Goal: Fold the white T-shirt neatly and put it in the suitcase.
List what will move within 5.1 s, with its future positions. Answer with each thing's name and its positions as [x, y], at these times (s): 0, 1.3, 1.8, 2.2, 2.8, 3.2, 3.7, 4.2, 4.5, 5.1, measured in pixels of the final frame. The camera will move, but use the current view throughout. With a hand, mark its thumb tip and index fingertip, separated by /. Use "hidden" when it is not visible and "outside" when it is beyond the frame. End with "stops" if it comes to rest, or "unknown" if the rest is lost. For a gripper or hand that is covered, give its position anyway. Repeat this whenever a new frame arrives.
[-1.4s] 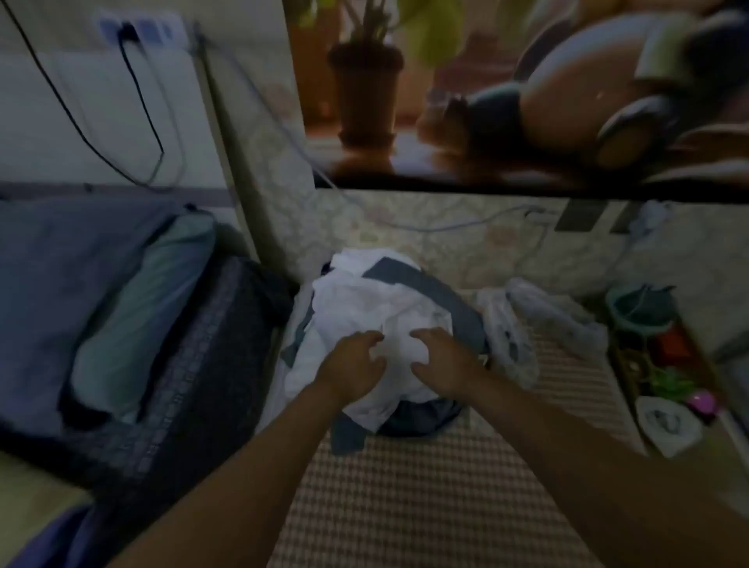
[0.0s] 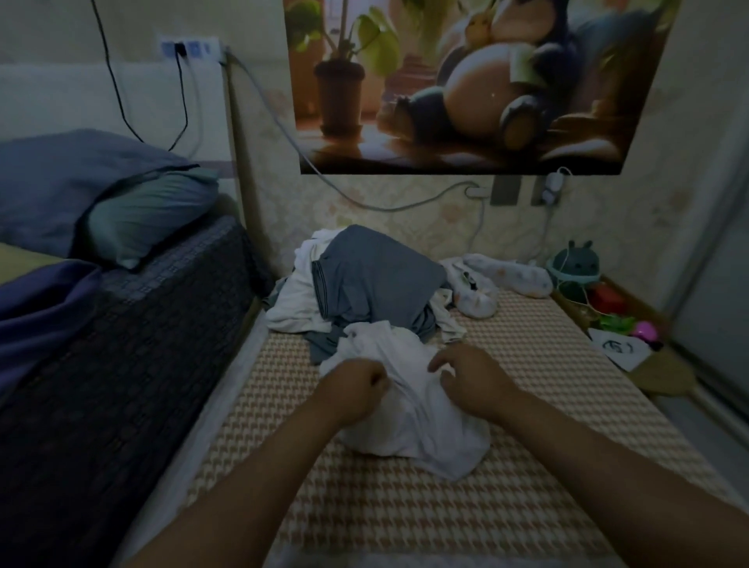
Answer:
white printed T-shirt: [406, 398] [418, 441] [405, 464] [410, 425] [402, 435] [409, 453] [420, 439] [412, 439] [419, 432] [415, 425]
left hand: [383, 378]/[376, 390] [381, 407]/[392, 391] [366, 419]/[368, 377] [297, 319]/[294, 320] [331, 435]/[354, 440] [362, 381]/[378, 375] [365, 317]/[362, 322] [400, 343]/[398, 341] [418, 398]/[424, 388] [422, 341]/[415, 341]
right hand: [443, 370]/[430, 368] [429, 419]/[424, 387] [410, 427]/[407, 386] [501, 366]/[503, 354] [423, 426]/[435, 405] [450, 401]/[442, 371] [460, 348]/[471, 353] [466, 379]/[487, 381] [514, 362]/[518, 374] [508, 353]/[508, 357]

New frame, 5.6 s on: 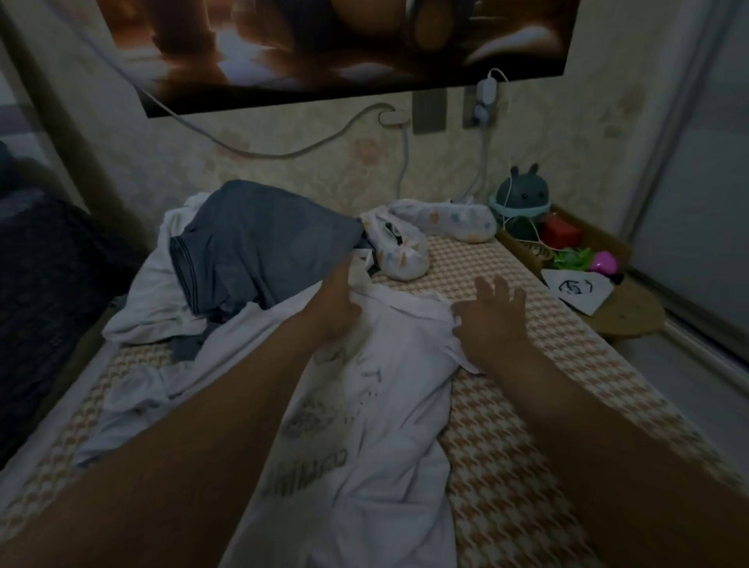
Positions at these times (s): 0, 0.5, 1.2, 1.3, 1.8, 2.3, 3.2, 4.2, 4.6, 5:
white printed T-shirt: [334, 416] [308, 446] [274, 460] [278, 455] [294, 560] [324, 486] [320, 429] [343, 411] [354, 410] [329, 431]
left hand: [358, 304]/[347, 257] [384, 563]/[365, 468] outside/[298, 519] outside/[289, 503] outside [192, 395]/[197, 364] [191, 313]/[205, 317] [338, 277]/[336, 285] [364, 299]/[369, 292] [305, 333]/[319, 326]
right hand: [458, 324]/[456, 304] [440, 483]/[407, 462] [339, 526]/[350, 467] [361, 464]/[361, 453] outside [286, 362]/[273, 354] [320, 277]/[328, 279] [430, 275]/[434, 285] [432, 295]/[426, 288] [373, 321]/[367, 296]

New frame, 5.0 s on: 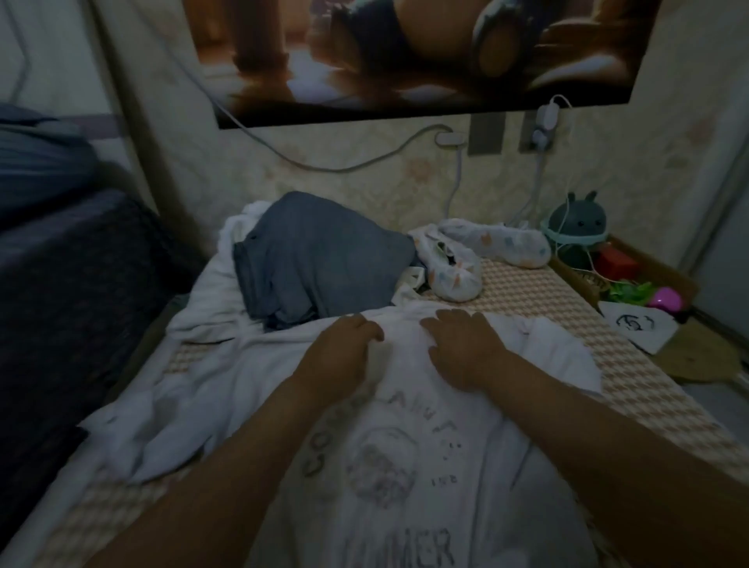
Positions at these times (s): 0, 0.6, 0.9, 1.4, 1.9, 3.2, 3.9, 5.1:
white printed T-shirt: [380, 451] [384, 449] [384, 473] outside outside [361, 486] [362, 471] [362, 460]
left hand: [362, 349]/[375, 342] [169, 402]/[173, 380] [208, 416]/[225, 387] outside outside [164, 463]/[156, 466] [258, 444]/[269, 438] [294, 397]/[312, 382]
right hand: [429, 341]/[423, 315] [230, 452]/[253, 389] [248, 480]/[261, 420] outside outside [520, 445]/[509, 454] [490, 395]/[487, 394] [454, 384]/[433, 388]

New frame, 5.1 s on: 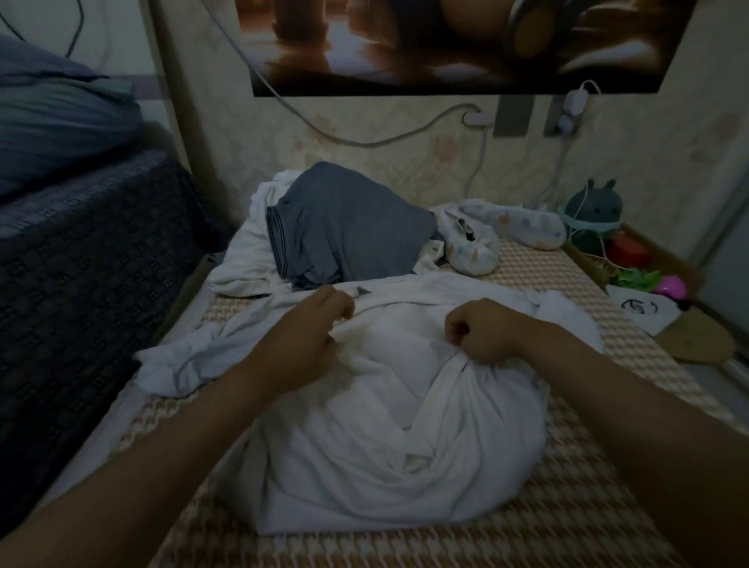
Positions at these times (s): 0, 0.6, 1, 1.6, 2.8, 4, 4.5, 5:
white printed T-shirt: [386, 398] [385, 388] [376, 372] [368, 350] [359, 355] [397, 401] [390, 390] [381, 396]
left hand: [331, 340]/[348, 327] [315, 355]/[308, 360] [250, 310]/[248, 306] [252, 276]/[247, 267] [209, 380]/[181, 360] [442, 466]/[430, 476] [502, 354]/[486, 342] [439, 318]/[435, 312]
right hand: [470, 342]/[451, 345] [500, 297]/[503, 311] [478, 295]/[494, 292] [495, 255]/[488, 242] [370, 388]/[368, 359] [558, 390]/[582, 400] [632, 345]/[634, 343] [520, 309]/[518, 319]

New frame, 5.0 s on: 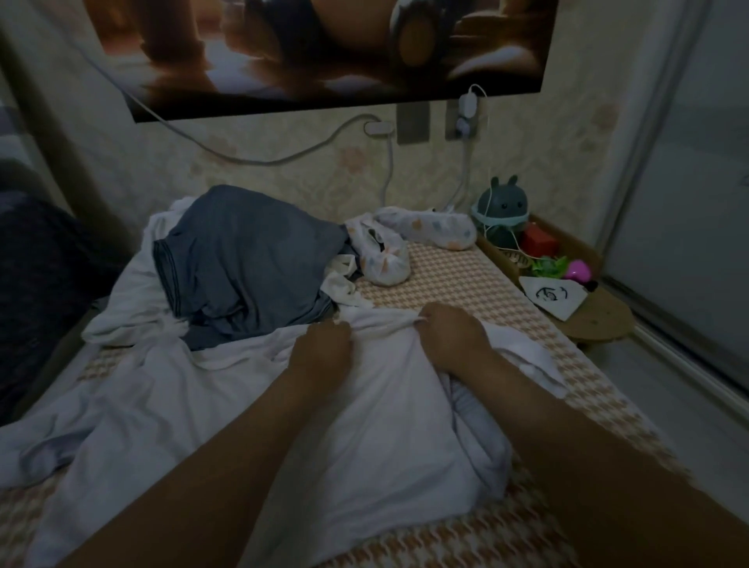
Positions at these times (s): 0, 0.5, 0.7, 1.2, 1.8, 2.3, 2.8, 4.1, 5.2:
white printed T-shirt: [287, 433] [284, 429] [277, 420] [294, 413] [301, 439] [307, 433] [297, 443] [290, 435] [271, 429]
left hand: [344, 338]/[343, 332] [371, 326]/[383, 319] [450, 362]/[440, 333] [432, 341]/[424, 309] [473, 467]/[462, 407] [214, 463]/[234, 441] [64, 517]/[65, 487] [238, 371]/[242, 345] [499, 432]/[482, 410]
right hand: [422, 317]/[424, 327] [443, 310]/[446, 288] [496, 328]/[499, 322] [494, 373]/[484, 378] [541, 442]/[544, 421] [359, 425]/[350, 380] [224, 456]/[226, 437] [310, 348]/[313, 358] [490, 332]/[507, 338]

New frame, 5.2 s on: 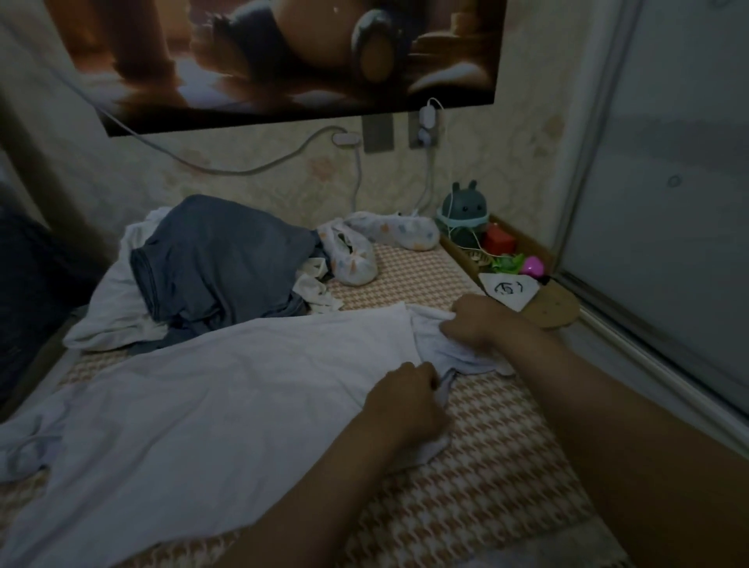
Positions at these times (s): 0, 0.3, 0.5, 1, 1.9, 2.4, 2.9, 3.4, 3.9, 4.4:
white printed T-shirt: [246, 416] [233, 418] [232, 426] [236, 425] [238, 427] [256, 414] [218, 429] [194, 437] [185, 443] [181, 444]
left hand: [446, 406]/[432, 389] [341, 329]/[340, 316] [295, 313]/[295, 339] [294, 347]/[309, 328] [326, 372]/[325, 350] [410, 360]/[421, 335] [304, 326]/[315, 322] [185, 373]/[197, 362] [238, 428]/[219, 376] [11, 468]/[9, 452]
right hand: [442, 322]/[458, 327] [364, 291]/[368, 301] [383, 315]/[376, 309] [375, 349]/[365, 346] [373, 368]/[371, 338] [407, 351]/[417, 350] [337, 374]/[346, 363] [250, 375]/[251, 359] [210, 399]/[212, 357] [93, 390]/[81, 384]

